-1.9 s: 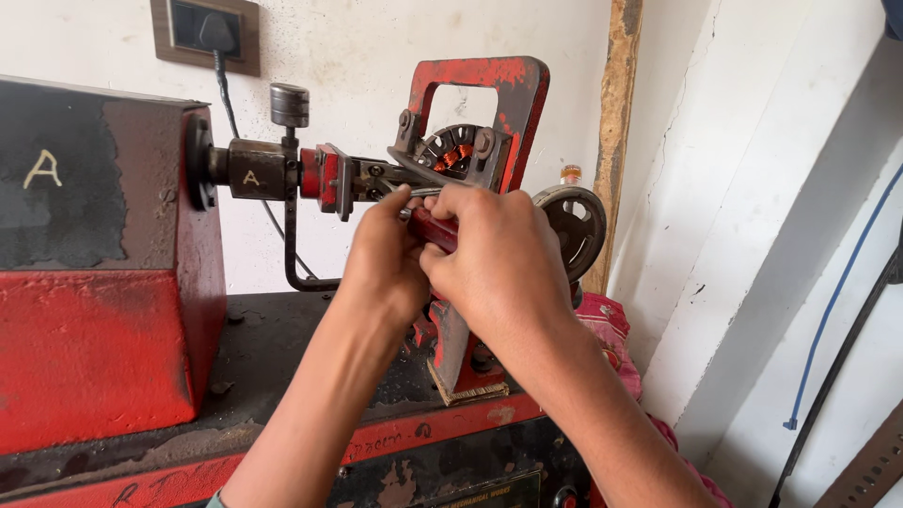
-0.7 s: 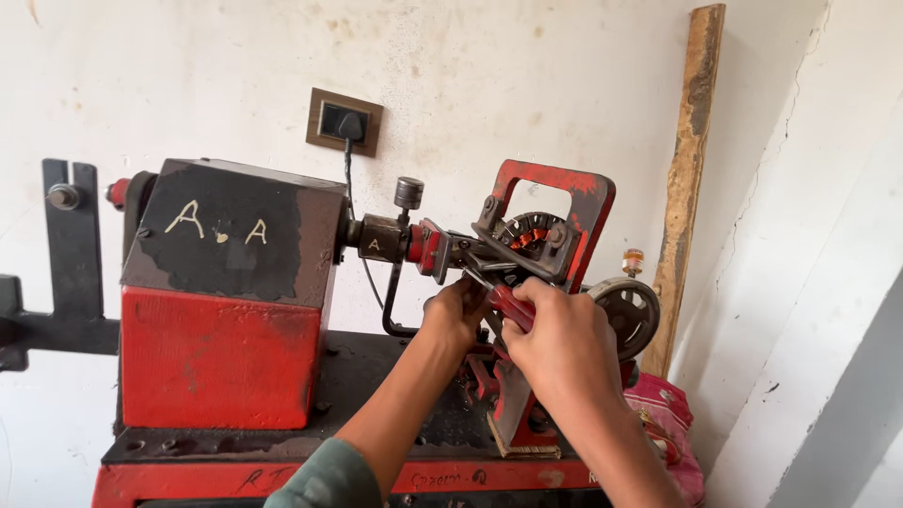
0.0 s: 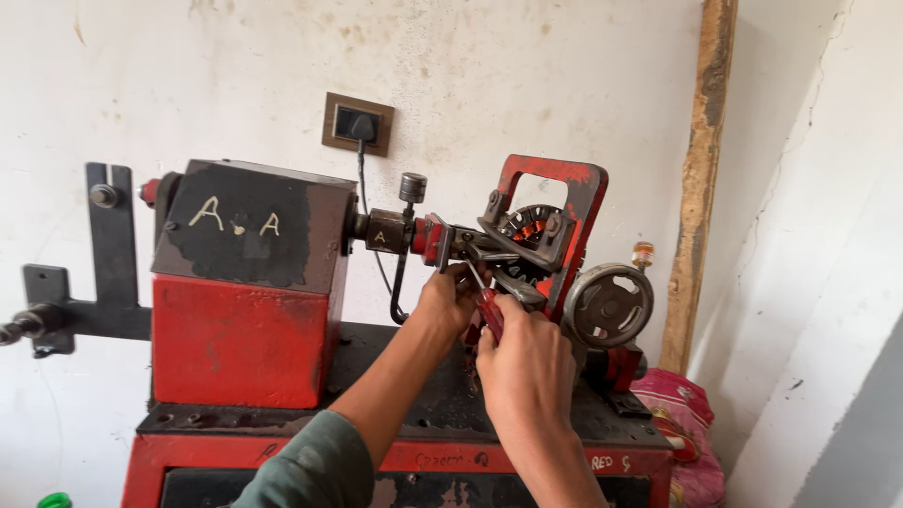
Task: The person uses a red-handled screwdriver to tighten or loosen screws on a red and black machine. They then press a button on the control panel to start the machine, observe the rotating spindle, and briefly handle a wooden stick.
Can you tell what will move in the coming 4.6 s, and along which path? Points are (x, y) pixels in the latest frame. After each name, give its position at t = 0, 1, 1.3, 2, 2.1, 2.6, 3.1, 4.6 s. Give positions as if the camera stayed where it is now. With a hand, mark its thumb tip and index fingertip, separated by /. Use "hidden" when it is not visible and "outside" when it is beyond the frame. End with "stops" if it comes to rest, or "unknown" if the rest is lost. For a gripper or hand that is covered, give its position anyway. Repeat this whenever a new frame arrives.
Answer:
red-handled screwdriver: (490, 309) (487, 302) (497, 305) (506, 323) (503, 322) (503, 339) (497, 339) (490, 339)
left hand: (461, 260)/(478, 258) (457, 253)/(471, 248) (475, 268)/(491, 266) (490, 283)/(503, 289) (490, 279)/(500, 286) (492, 281)/(507, 298) (499, 277)/(503, 289) (510, 281)/(491, 288)
right hand: (490, 333)/(499, 306) (491, 298)/(485, 299) (501, 294)/(496, 294) (500, 297)/(491, 295) (500, 297)/(493, 296) (500, 308)/(498, 317) (496, 308)/(493, 316) (491, 304)/(490, 314)

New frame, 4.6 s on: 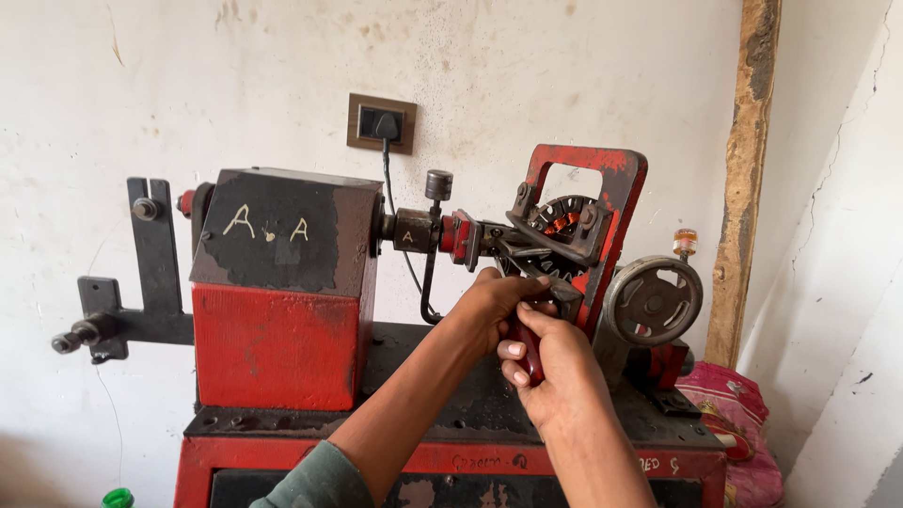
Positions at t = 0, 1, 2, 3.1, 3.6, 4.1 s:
left hand: (543, 277)/(523, 285) (544, 277)/(523, 286) (520, 270)/(536, 295) (512, 267)/(510, 252) (508, 278)/(507, 263) (511, 275)/(508, 267)
right hand: (525, 302)/(524, 313) (525, 306)/(521, 314) (529, 292)/(524, 303) (523, 304)/(515, 313) (524, 319)/(514, 330) (528, 318)/(520, 325)

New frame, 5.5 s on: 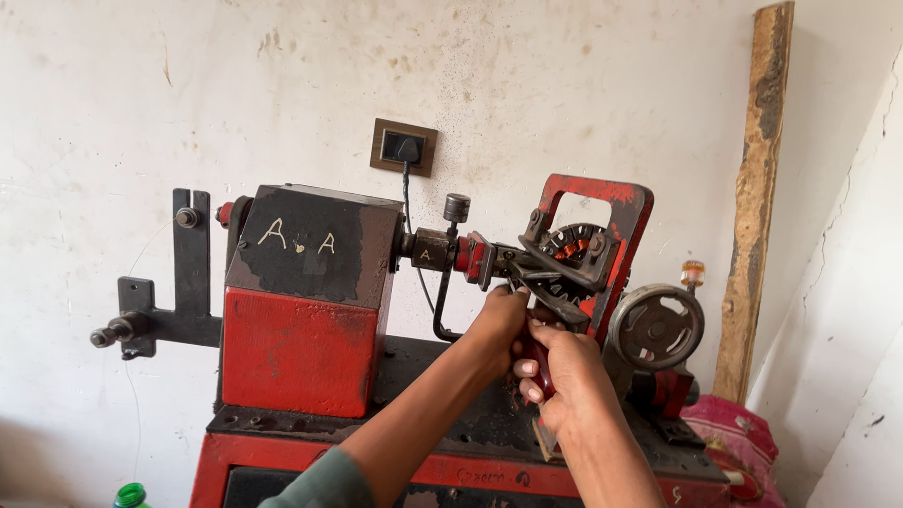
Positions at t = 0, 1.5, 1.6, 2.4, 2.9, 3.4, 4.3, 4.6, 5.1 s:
red-handled screwdriver: (536, 343) (535, 330) (535, 328) (541, 330) (549, 337) (547, 327) stops
left hand: (524, 289)/(532, 302) (515, 303)/(529, 289) (515, 305)/(529, 287) (528, 278)/(548, 298) (533, 300)/(554, 302) (521, 287)/(528, 279) (525, 295)/(541, 293) stops
right hand: (534, 322)/(524, 331) (538, 318)/(527, 320) (537, 317)/(528, 323) (544, 311)/(532, 313) (549, 311)/(541, 316) (549, 305)/(541, 307) (544, 309)/(533, 310) stops

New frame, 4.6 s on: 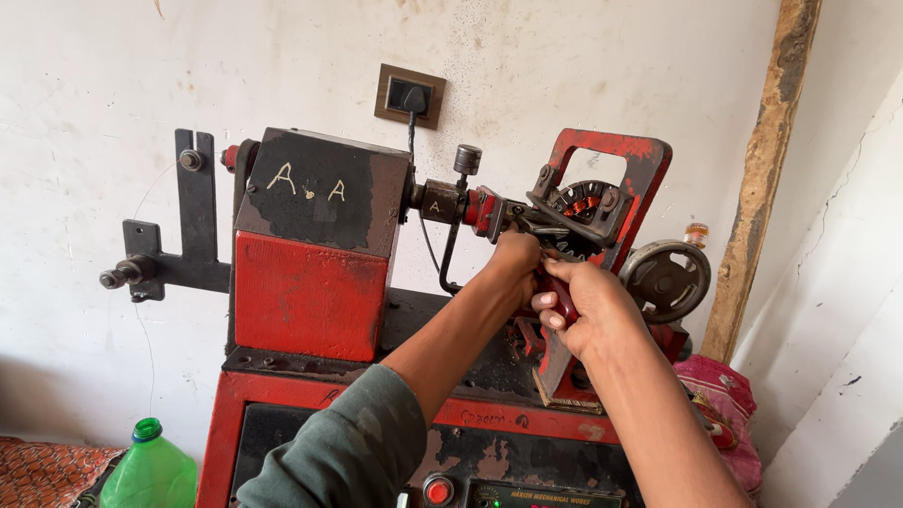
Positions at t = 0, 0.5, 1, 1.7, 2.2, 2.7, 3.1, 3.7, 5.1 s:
red-handled screwdriver: (552, 286) (551, 284) (552, 288) (549, 298) (531, 319) (538, 303) (549, 289) (545, 283) (538, 271)
left hand: (530, 249)/(545, 246) (532, 250)/(547, 245) (533, 250)/(549, 250) (537, 246)/(545, 248) (530, 257)/(519, 245) (513, 249)/(514, 235) (520, 265)/(508, 234) (528, 279)/(507, 230) (529, 276)/(512, 234)
right hand: (551, 261)/(541, 260) (553, 261)/(540, 258) (551, 261)/(542, 261) (546, 275)/(546, 277) (532, 297)/(521, 315) (534, 349)/(562, 310) (557, 340)/(559, 287) (554, 330)/(554, 272) (534, 291)/(553, 263)

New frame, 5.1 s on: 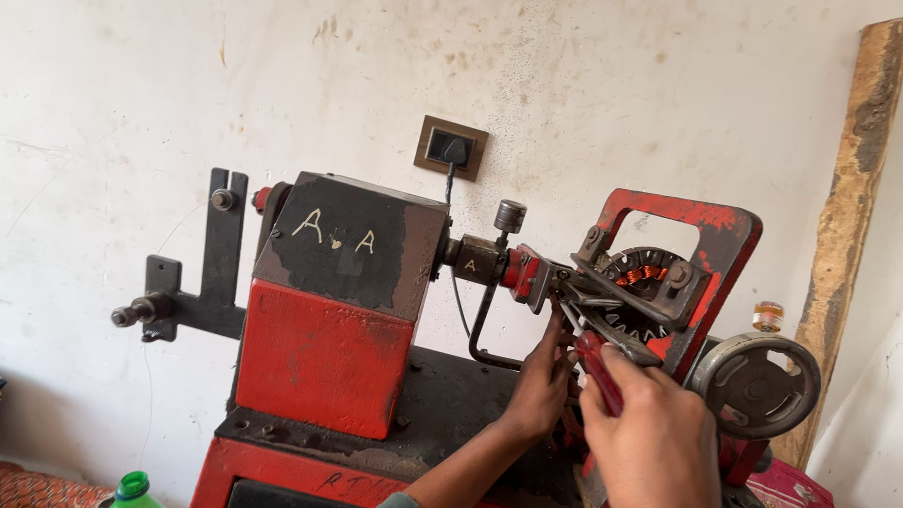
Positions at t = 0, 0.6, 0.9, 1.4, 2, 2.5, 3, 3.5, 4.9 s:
red-handled screwdriver: (591, 353) (589, 354) (590, 355) (594, 352) (620, 367) (605, 362) (594, 359) (586, 364) (623, 326)
left hand: (574, 353)/(556, 301) (571, 356)/(557, 311) (570, 348)/(556, 300) (568, 348)/(553, 298) (638, 381)/(650, 338) (632, 354)/(606, 342) (651, 338)/(606, 350) (616, 349)/(568, 310) (562, 352)/(581, 304)
right hand: (586, 378)/(609, 345) (584, 377)/(605, 345) (585, 380)/(609, 351) (591, 376)/(604, 356) (601, 377)/(625, 347) (597, 379)/(616, 355) (612, 377)/(613, 368) (588, 408)/(602, 372) (631, 373)/(651, 331)

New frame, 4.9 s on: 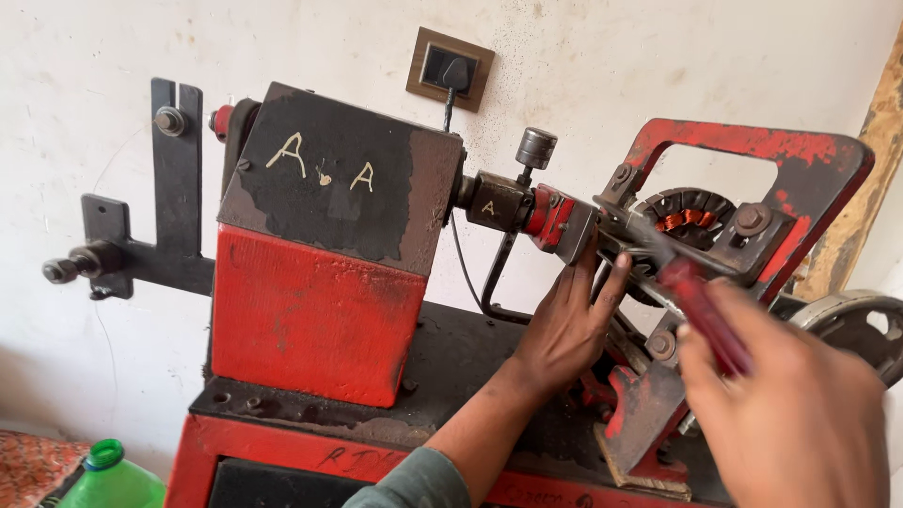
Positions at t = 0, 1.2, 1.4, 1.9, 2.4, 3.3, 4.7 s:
red-handled screwdriver: (684, 282) (676, 264) (664, 264) (671, 320) (673, 333) (686, 327) (732, 220)
left hand: (589, 308)/(625, 255) (602, 308)/(584, 247) (590, 308)/(585, 253) (587, 308)/(585, 251) (597, 308)/(595, 252) (621, 317)/(599, 251) (598, 315)/(594, 259)
right hand: (694, 339)/(720, 289) (692, 296)/(700, 281) (677, 294)/(693, 296) (693, 386)/(730, 326) (693, 386)/(719, 342) (691, 392)/(732, 361) (760, 259)/(770, 228)

